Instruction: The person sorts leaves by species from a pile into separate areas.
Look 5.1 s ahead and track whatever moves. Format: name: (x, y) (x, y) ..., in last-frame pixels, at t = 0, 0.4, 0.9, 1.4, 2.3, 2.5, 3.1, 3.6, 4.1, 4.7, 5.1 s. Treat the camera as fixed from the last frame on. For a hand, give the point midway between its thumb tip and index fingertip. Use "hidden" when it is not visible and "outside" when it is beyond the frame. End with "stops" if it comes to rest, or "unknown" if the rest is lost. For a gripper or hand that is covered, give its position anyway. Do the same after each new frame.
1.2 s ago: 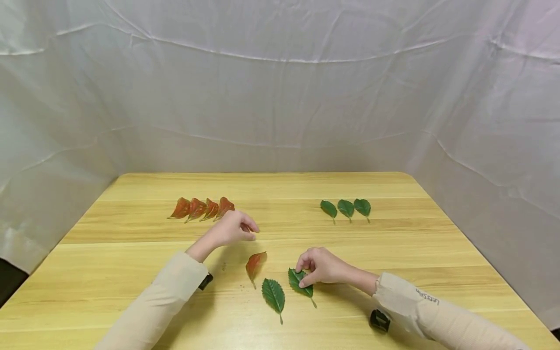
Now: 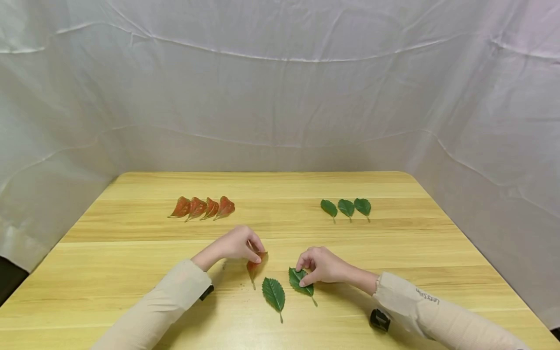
green serrated leaf: (301, 282) (302, 282) (304, 280) (308, 274) (334, 238) stops
right hand: (301, 280) (301, 280) (303, 279) (307, 272) (338, 235) (340, 236) (338, 237) (332, 237) (328, 242) (315, 255) (302, 270)

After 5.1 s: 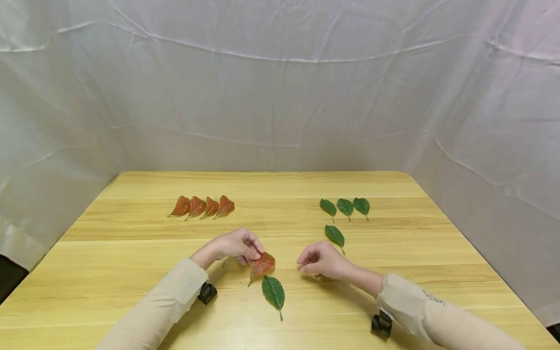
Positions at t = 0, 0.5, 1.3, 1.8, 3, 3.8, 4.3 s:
red-orange leaf: (263, 265) (262, 265) (252, 252) (238, 239) (192, 225) (177, 229) (176, 230)
left hand: (262, 257) (262, 257) (253, 245) (238, 236) (193, 217) (177, 222) (177, 226)
right hand: (301, 269) (286, 280) (278, 289) stops

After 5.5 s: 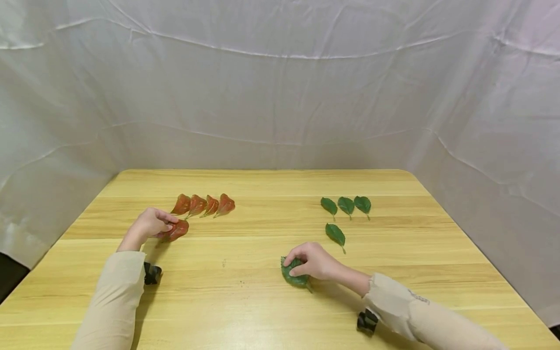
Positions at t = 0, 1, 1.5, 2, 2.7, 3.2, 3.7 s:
broad green serrated leaf: (295, 272) (322, 255) (338, 243) (351, 235) (357, 236) (355, 237) hidden
right hand: (289, 272) (318, 252) (334, 239) (348, 230) (356, 230) (356, 232) unknown

